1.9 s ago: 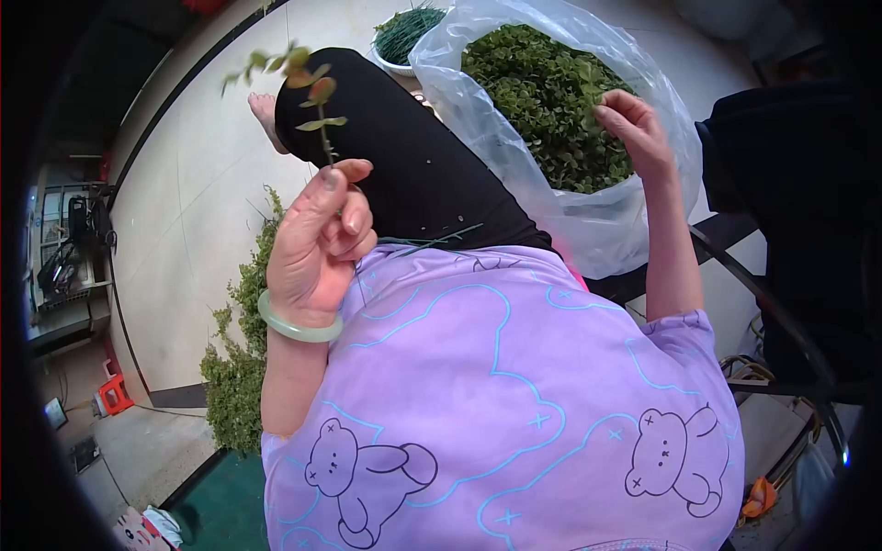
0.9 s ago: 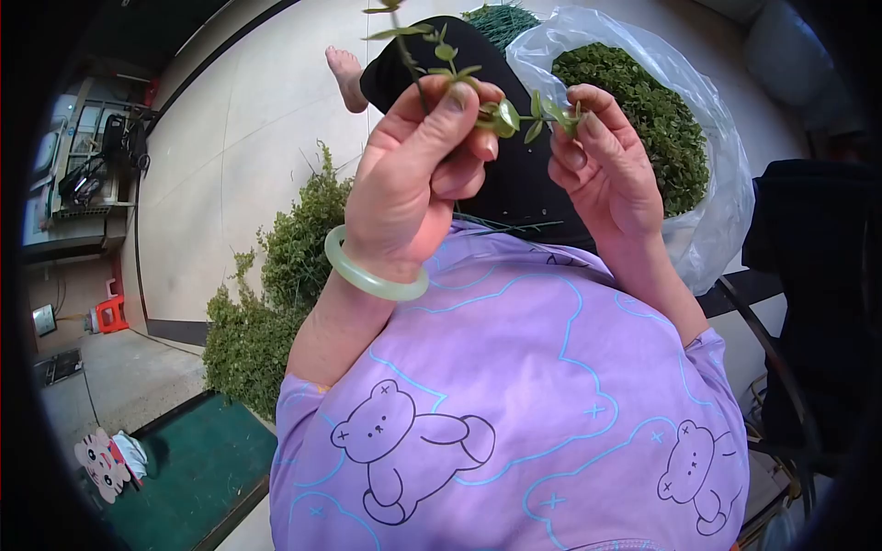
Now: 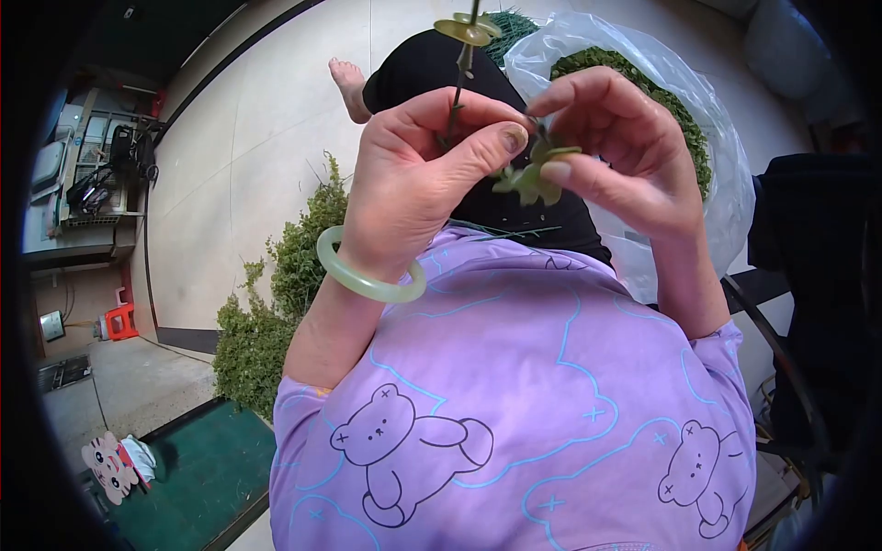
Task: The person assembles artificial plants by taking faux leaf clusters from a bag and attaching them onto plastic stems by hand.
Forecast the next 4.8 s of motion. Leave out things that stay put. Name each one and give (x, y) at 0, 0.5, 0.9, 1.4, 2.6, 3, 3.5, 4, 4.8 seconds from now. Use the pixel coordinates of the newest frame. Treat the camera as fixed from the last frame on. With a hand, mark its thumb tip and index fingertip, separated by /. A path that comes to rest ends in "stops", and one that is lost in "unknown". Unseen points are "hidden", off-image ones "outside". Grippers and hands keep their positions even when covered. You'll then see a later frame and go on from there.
green plastic stem with orange-tinted leaf tip: (466, 62) (490, 61) (465, 62) (482, 88) (572, 85) (552, 72) (624, 124) (624, 134) (617, 146)
green faux leaf sprig: (531, 179) (535, 191) (552, 192) (517, 154) (595, 213) (578, 211) (593, 230) (590, 235) (588, 239)
left hand: (524, 133)/(527, 108) (527, 137)/(534, 124) (532, 121)/(523, 123) (522, 133)/(505, 135) (498, 138)/(519, 144) (488, 141)/(511, 130) (534, 160)/(527, 134) (537, 163)/(532, 149) (534, 173)/(531, 159)
right hand: (553, 166)/(546, 99) (561, 202)/(571, 186) (554, 154)/(550, 122) (559, 161)/(565, 146) (574, 143)/(566, 121) (572, 140)/(565, 117) (583, 158)/(589, 137) (580, 173)/(578, 154) (571, 179)/(573, 155)

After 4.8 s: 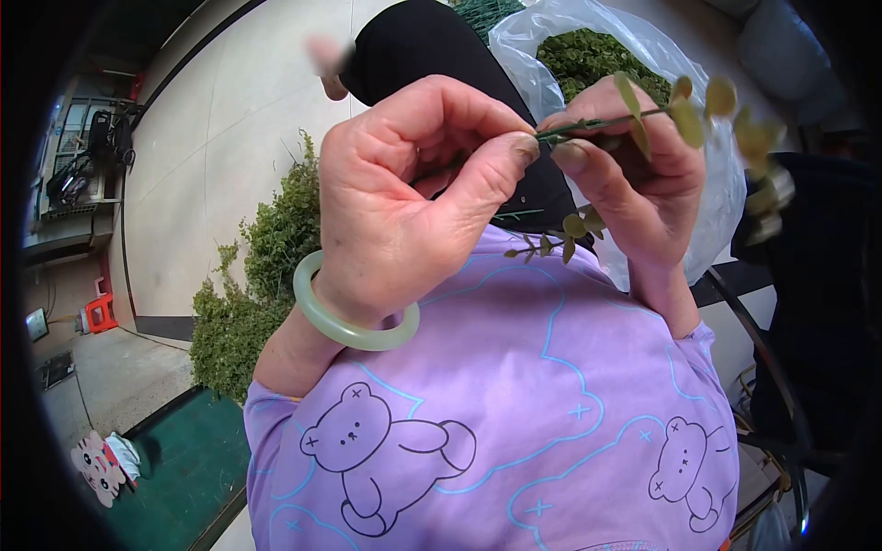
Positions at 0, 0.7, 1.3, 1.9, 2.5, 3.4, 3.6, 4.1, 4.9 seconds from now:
green plastic stem with orange-tinted leaf tip: (617, 121) (583, 132) (416, 5) outside (478, 7) (457, 38) (487, 38) (465, 23) (550, 32)
green faux leaf sprig: (579, 225) (578, 244) (458, 71) (451, 60) (464, 32) (434, 37) (460, 40) (430, 39) (500, 35)
faux leaf sprig with yellowish tip: hidden hidden hidden hidden (661, 125) (481, 109) (507, 113) (624, 203) (632, 198)
left hand: (520, 147)/(517, 131) (528, 159)/(523, 173) (413, 82)/(457, 66) (421, 71)/(461, 93) (496, 80)/(525, 79) (463, 82)/(490, 94) (486, 86)/(511, 93) (428, 80)/(465, 88) (548, 143)/(535, 119)
right hand: (562, 156)/(566, 129) (543, 176)/(548, 158) (624, 145)/(623, 132) (621, 180)/(619, 170) (724, 107)/(693, 94) (622, 146)/(625, 111) (565, 212)/(592, 187) (627, 151)/(610, 151) (570, 167)/(578, 156)

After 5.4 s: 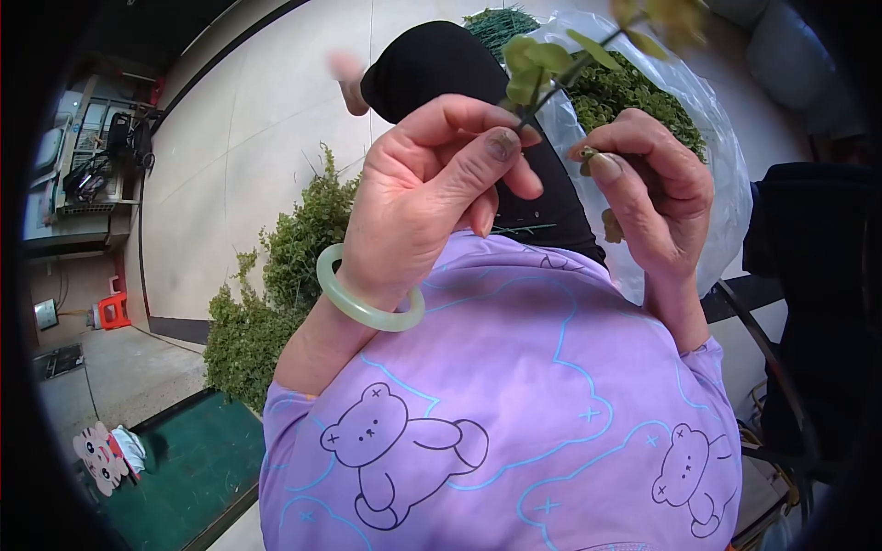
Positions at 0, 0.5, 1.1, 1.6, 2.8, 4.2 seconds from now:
green plastic stem with orange-tinted leaf tip: (572, 72) (630, 98) (641, 98) (655, 132) (638, 115) (647, 148)
green faux leaf sprig: (531, 66) (591, 97) (595, 81) (602, 97) (583, 83) (597, 105)
faux leaf sprig with yellowish tip: (608, 207) (624, 200) (628, 199) (633, 195) (626, 193) (601, 226)
left hand: (495, 127)/(520, 122) (512, 156)/(526, 141) (529, 160)/(523, 144) (546, 180)/(536, 156) (524, 173)/(516, 155) (532, 190)/(530, 167)
right hand: (590, 164)/(588, 151) (593, 168)/(584, 158) (582, 169)/(584, 156) (597, 177)/(592, 167) (576, 175)/(574, 156) (592, 180)/(583, 174)

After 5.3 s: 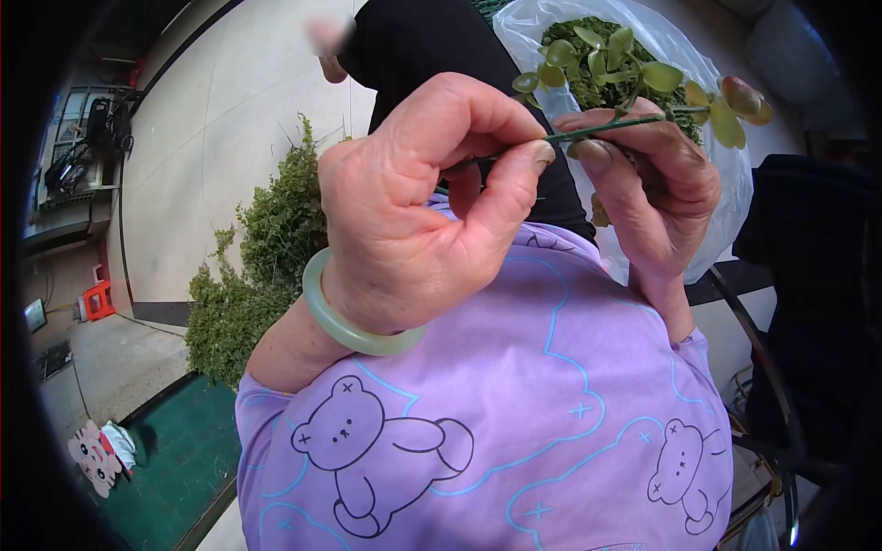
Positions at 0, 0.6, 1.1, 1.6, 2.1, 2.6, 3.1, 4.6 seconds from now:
green plastic stem with orange-tinted leaf tip: (661, 116) (658, 111) (693, 130) (677, 124) (670, 109) (663, 122) (651, 116) (603, 107)
green faux leaf sprig: (601, 58) (599, 51) (633, 53) (617, 56) (613, 54) (607, 56) (596, 52) (585, 81)
faux leaf sprig with yellowish tip: (606, 200) (605, 200) (604, 204) (602, 198) (631, 172) (637, 181) (634, 178) (574, 141)
left hand: (517, 154)/(515, 128) (517, 151)/(514, 125) (536, 156)/(535, 125) (522, 156)/(526, 126) (527, 155)/(525, 126) (517, 153)/(518, 130) (511, 152)/(515, 129) (532, 133)/(530, 140)
right hand: (579, 152)/(585, 130) (576, 155)/(577, 130) (589, 159)/(584, 136) (582, 153)/(587, 131) (584, 154)/(589, 128) (575, 153)/(583, 130) (573, 152)/(581, 133) (588, 133)/(571, 127)

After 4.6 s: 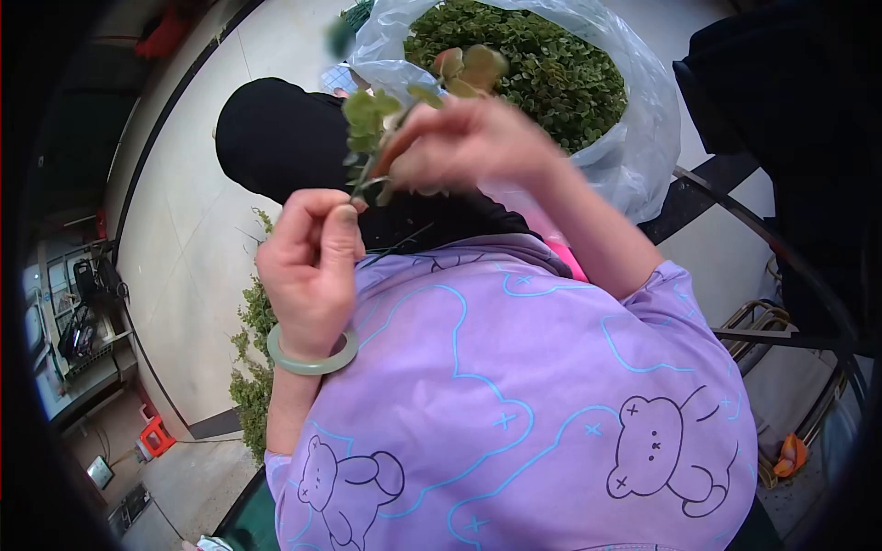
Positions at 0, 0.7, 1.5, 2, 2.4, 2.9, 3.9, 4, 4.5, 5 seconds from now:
green plastic stem with orange-tinted leaf tip: (400, 127) (202, 140) (190, 169) (197, 182) (190, 198) (201, 171) (306, 139) (309, 136) (334, 141) (360, 142)
green faux leaf sprig: (365, 117) (198, 172) (168, 204) (176, 238) (169, 213) (230, 174) (377, 295) (374, 285) (386, 303) (400, 306)
faux leaf sprig with yellowish tip: (389, 179) (259, 134) (222, 143) (223, 183) (226, 164) (265, 136) (238, 121) (235, 118) (254, 82) (277, 70)
small green faux leaf sprig: hidden (557, 64) (303, 234) (338, 233) (330, 241) (365, 195) (367, 208) (368, 205) (371, 208) (381, 200)
left hand: (337, 206)/(345, 208) (233, 197)/(285, 174) (261, 223)/(272, 208) (224, 233)/(281, 226) (261, 245)/(264, 237) (218, 223)/(260, 211) (278, 244)/(274, 227) (279, 244)/(276, 227) (288, 244)/(277, 235) (295, 244)/(284, 232)
right hand: (396, 164)/(389, 162) (564, 65)/(554, 71) (324, 243)/(284, 181) (323, 230)/(291, 232) (333, 226)/(302, 231) (339, 200)/(322, 185) (339, 211)/(313, 198) (341, 209)/(316, 195) (342, 229)/(318, 200) (348, 217)/(328, 198)

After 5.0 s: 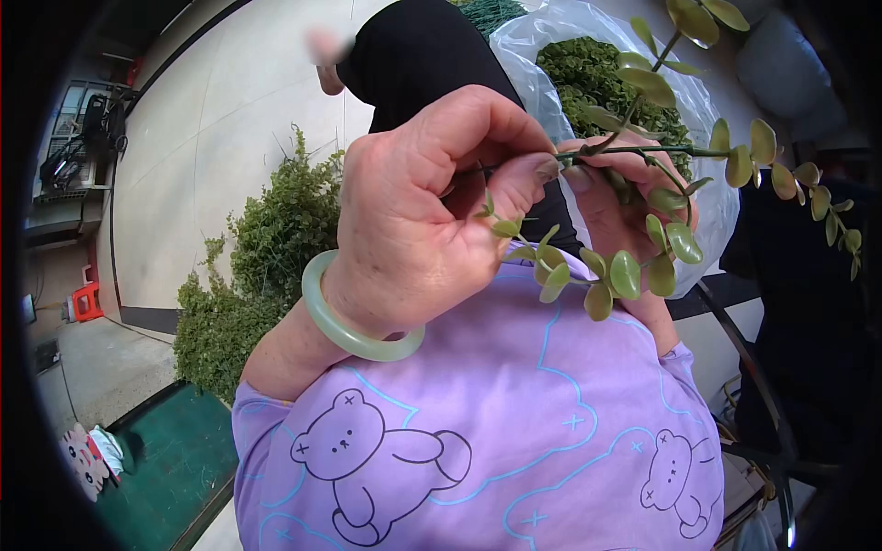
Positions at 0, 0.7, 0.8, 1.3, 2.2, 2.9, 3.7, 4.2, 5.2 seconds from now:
green plastic stem with orange-tinted leaf tip: (685, 150) (676, 159) (674, 160) (683, 162) (675, 165) (677, 154) (688, 255) (704, 145) (668, 123)
green faux leaf sprig: (627, 271) (614, 266) (613, 267) (623, 286) (616, 278) (619, 281) (659, 269) (624, 261) (609, 192)
faux leaf sprig with yellowish tip: (661, 55) (656, 59) (654, 58) (689, 77) (688, 80) (679, 66) (705, 326) (630, 74) (606, 84)
small green faux leaf sprig: (617, 183) (609, 174) (608, 175) (611, 181) (614, 180) (607, 176) (605, 179) (626, 182) (602, 194)
left hand: (532, 168)/(520, 150) (523, 171)/(515, 162) (525, 168)/(516, 160) (534, 173)/(522, 154) (532, 176)/(521, 161) (526, 169)/(514, 152) (551, 243)/(573, 228) (556, 170)/(557, 158) (558, 161)/(559, 156)
right hand: (559, 176)/(575, 152) (564, 179)/(576, 141) (561, 182)/(577, 144) (553, 189)/(573, 148) (572, 200)/(587, 151) (565, 186)/(573, 146) (596, 227)/(597, 189) (601, 190)/(591, 180) (614, 184)/(601, 188)

